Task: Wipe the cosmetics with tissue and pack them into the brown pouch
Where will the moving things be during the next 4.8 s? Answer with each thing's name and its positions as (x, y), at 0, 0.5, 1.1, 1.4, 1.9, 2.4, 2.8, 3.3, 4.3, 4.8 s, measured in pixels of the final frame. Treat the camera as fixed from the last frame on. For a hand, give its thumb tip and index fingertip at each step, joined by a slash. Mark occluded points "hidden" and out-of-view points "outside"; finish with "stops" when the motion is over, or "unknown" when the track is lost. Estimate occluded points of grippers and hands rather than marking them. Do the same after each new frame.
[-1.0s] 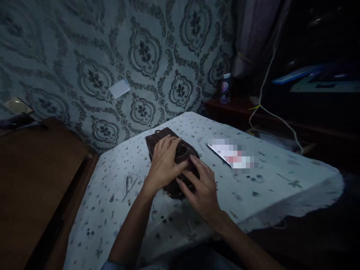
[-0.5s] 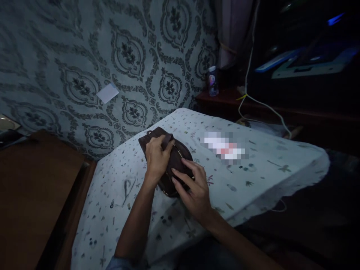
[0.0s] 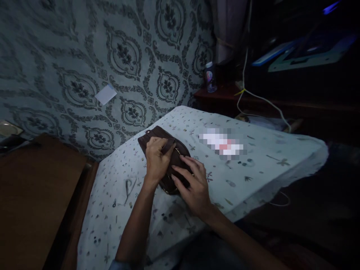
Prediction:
left hand: (173, 143)/(171, 151) (173, 141)/(172, 149) (170, 138)/(168, 143) (170, 138)/(168, 144) (171, 138)/(167, 145) (171, 140)/(166, 146) (172, 141)/(167, 147) (172, 143)/(168, 149) (154, 153)/(157, 147) (154, 151)/(154, 156)
right hand: (176, 173)/(172, 167) (174, 173)/(175, 161) (175, 172)/(176, 161) (178, 165)/(178, 153) (182, 165)/(176, 166) (181, 178)/(179, 156) (180, 174)/(171, 152) (180, 173)/(170, 157) (184, 163)/(181, 153) (171, 167)/(179, 149)

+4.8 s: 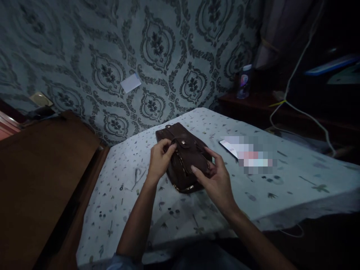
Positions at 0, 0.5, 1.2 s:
right hand: (192, 164)/(202, 149) (173, 171)/(170, 179) (173, 167)/(176, 178)

